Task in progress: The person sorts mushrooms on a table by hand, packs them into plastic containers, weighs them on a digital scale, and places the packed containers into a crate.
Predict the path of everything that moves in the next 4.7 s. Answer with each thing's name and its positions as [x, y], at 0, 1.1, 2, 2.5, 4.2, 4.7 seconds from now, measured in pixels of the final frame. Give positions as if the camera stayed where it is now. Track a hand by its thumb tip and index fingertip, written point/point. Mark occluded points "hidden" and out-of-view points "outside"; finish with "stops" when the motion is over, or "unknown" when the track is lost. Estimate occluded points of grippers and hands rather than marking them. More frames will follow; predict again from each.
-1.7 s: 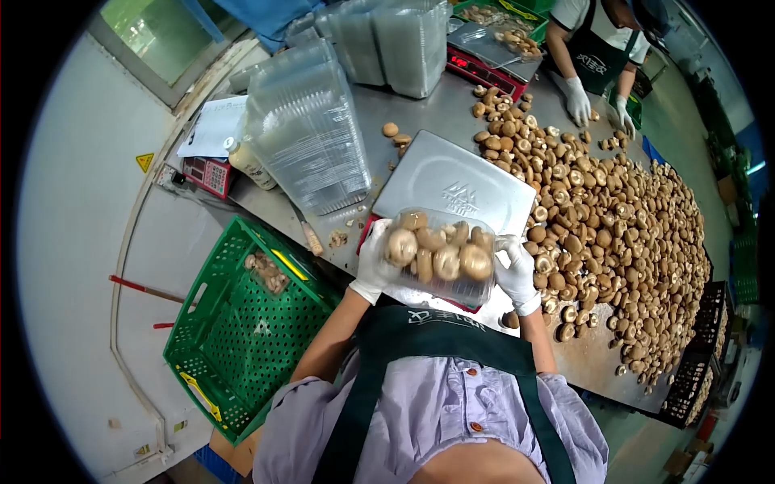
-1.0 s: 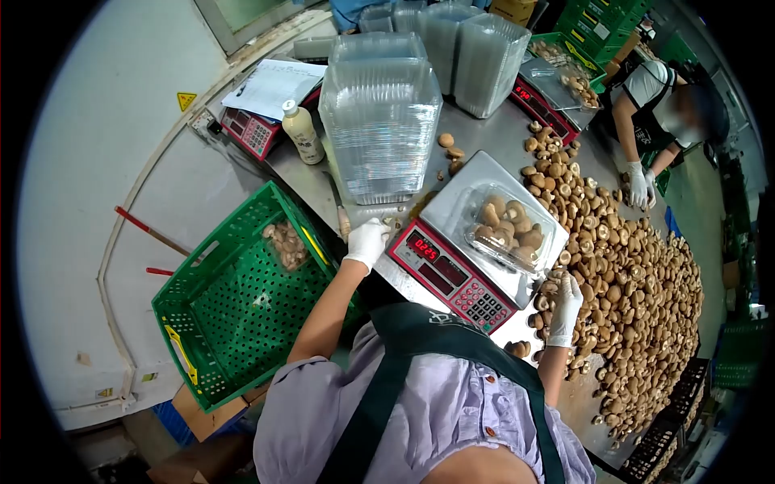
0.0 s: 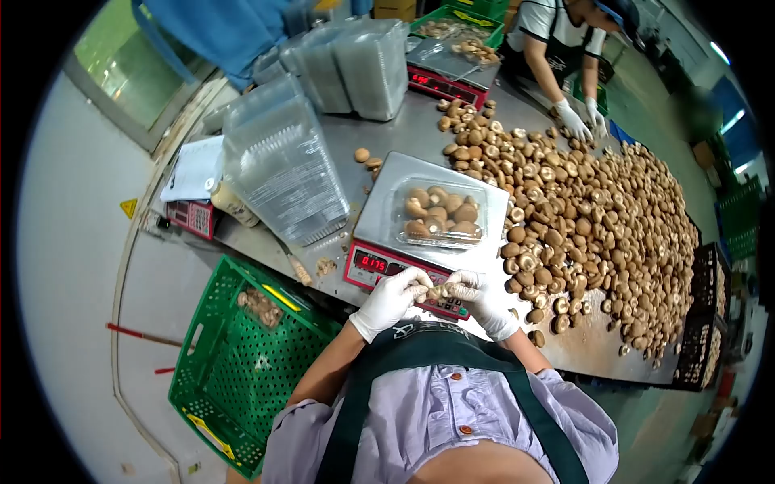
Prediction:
clear plastic clamshell of mushrooms: [440, 214] [471, 255] [436, 304] [467, 349] [241, 333] hidden
left hand: [423, 287]/[427, 287] [467, 252]/[447, 232] [416, 310]/[437, 288] [466, 349]/[482, 335] [228, 295]/[221, 292] [253, 166]/[258, 156]
right hand: [447, 286]/[444, 289] [476, 282]/[472, 277] [460, 292]/[446, 286] [481, 272]/[466, 283] [449, 316]/[450, 318] [495, 336]/[490, 332]

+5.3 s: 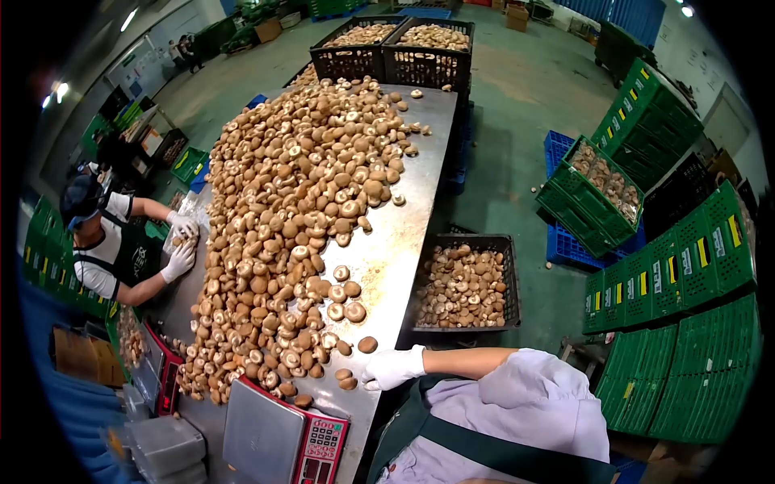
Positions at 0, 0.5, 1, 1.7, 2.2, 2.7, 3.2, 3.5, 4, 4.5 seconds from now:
clear plastic clamshell container: hidden hidden outside [254, 438] stops
handful of brown mushrooms: hidden hidden hidden hidden [325, 362] [339, 370] [334, 386] [308, 384] [295, 372] [307, 396]
brown mushroom: hidden hidden hidden hidden hidden hidden [327, 336] [340, 304] [452, 196] hidden

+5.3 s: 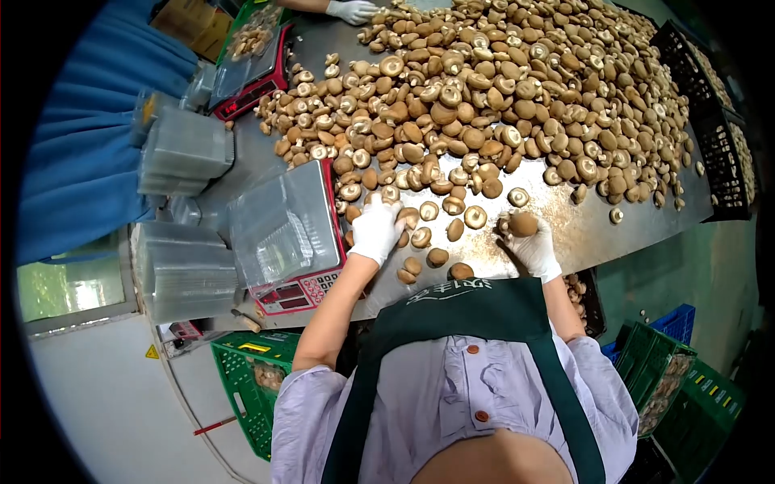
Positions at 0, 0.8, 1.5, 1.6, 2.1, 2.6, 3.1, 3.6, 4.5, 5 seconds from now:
handful of brown mushrooms: [387, 225] [420, 245] [303, 235] [249, 248] [273, 238] [267, 250] stops
handful of brown mushrooms: hidden hidden hidden hidden hidden hidden hidden hidden [418, 215] [434, 242]
left hand: [404, 222]/[399, 205] [406, 225]/[432, 222] [281, 228]/[291, 213] [227, 243]/[232, 222] [261, 229]/[258, 218] [391, 191]/[369, 170] [412, 220]/[400, 203] [437, 199]/[440, 176] [413, 213]/[417, 197] [417, 204]/[454, 208]
right hand: [528, 212]/[510, 211] [438, 247]/[434, 217] [464, 215]/[465, 189] [465, 210]/[465, 186] [413, 189]/[413, 172] [455, 205]/[454, 185] [521, 174]/[517, 167] [500, 173]/[496, 151] [487, 202]/[495, 187] [450, 218]/[448, 202]

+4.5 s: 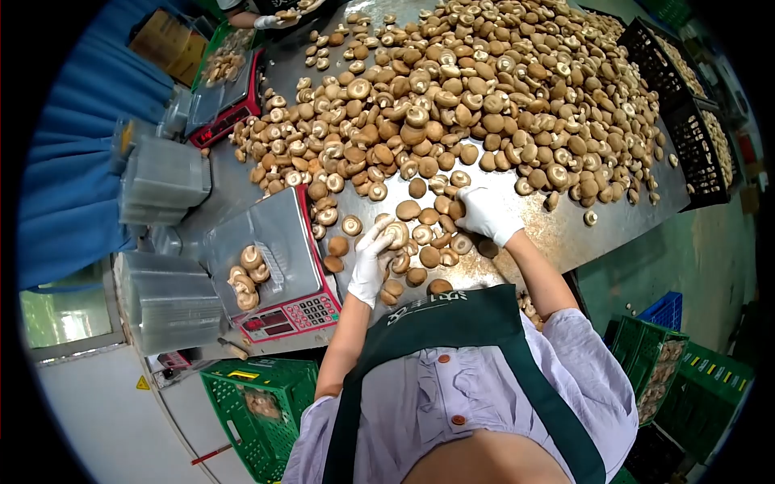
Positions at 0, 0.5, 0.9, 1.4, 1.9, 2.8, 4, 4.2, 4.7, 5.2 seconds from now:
clear plastic clamshell container: [246, 261] [246, 261] [246, 261] [246, 261] [246, 261] [246, 261] [240, 280] [241, 278] [241, 278] [246, 269]
handful of brown mushrooms: [394, 236] [410, 262] [404, 260] [401, 261] [378, 255] [404, 216] [244, 270] [249, 273] [249, 273] hidden
small brown mushroom: hidden [438, 183] [437, 180] [621, 256] hidden hidden hidden hidden hidden hidden
left hand: [388, 235]/[391, 219] [392, 226]/[428, 226] [389, 236]/[407, 239] [392, 237]/[412, 231] [366, 237]/[386, 221] [418, 219]/[407, 199] [207, 312]/[207, 301] [198, 326]/[199, 313] [217, 322]/[205, 304] [252, 302]/[221, 286]
right hand: [460, 218]/[467, 203] [424, 238]/[421, 222] [435, 183]/[440, 178] [619, 253]/[624, 250] [499, 218]/[505, 200] [468, 201]/[467, 188] [244, 304]/[223, 290] [254, 269]/[241, 247] [307, 235]/[308, 213] [264, 278]/[254, 247]

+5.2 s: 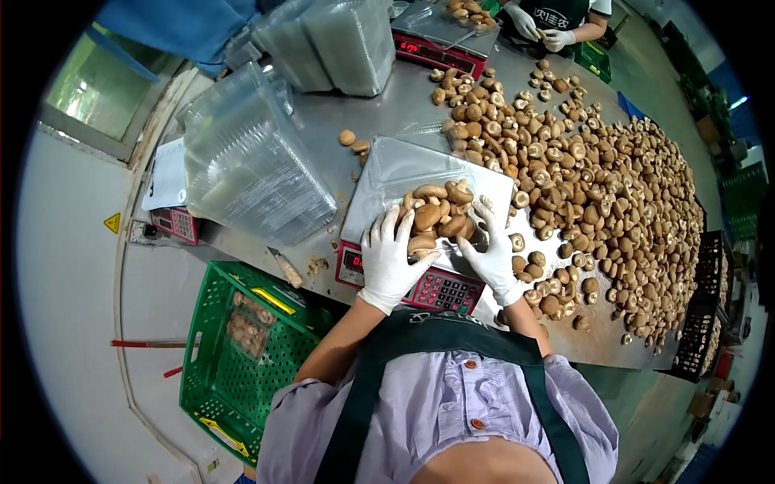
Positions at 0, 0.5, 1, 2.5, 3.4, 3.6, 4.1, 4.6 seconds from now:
clear plastic clamshell container: [437, 214] [431, 213] [427, 218] [428, 244] [281, 339] [237, 361] [235, 357] [257, 408]
left hand: [432, 253]/[409, 211] [389, 242]/[378, 218] [374, 248]/[366, 226] [385, 283]/[365, 272] [254, 361]/[259, 341] [216, 372]/[230, 368] [237, 346]/[232, 347] [206, 206]/[201, 184]
right hand: [459, 240]/[475, 205] [488, 170]/[488, 155] [488, 212]/[487, 197] [460, 262]/[467, 235] [359, 348]/[354, 338] [379, 325]/[377, 321] [442, 291]/[440, 292] [473, 308]/[471, 306]

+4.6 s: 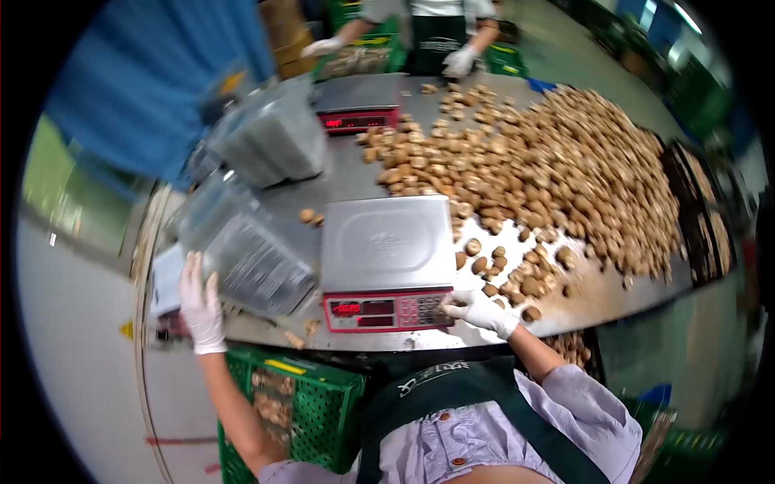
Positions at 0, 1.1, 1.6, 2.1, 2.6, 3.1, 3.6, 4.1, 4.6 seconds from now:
empty clear plastic clamshell: hidden hidden hidden [259, 109] [391, 230] [385, 235] stops

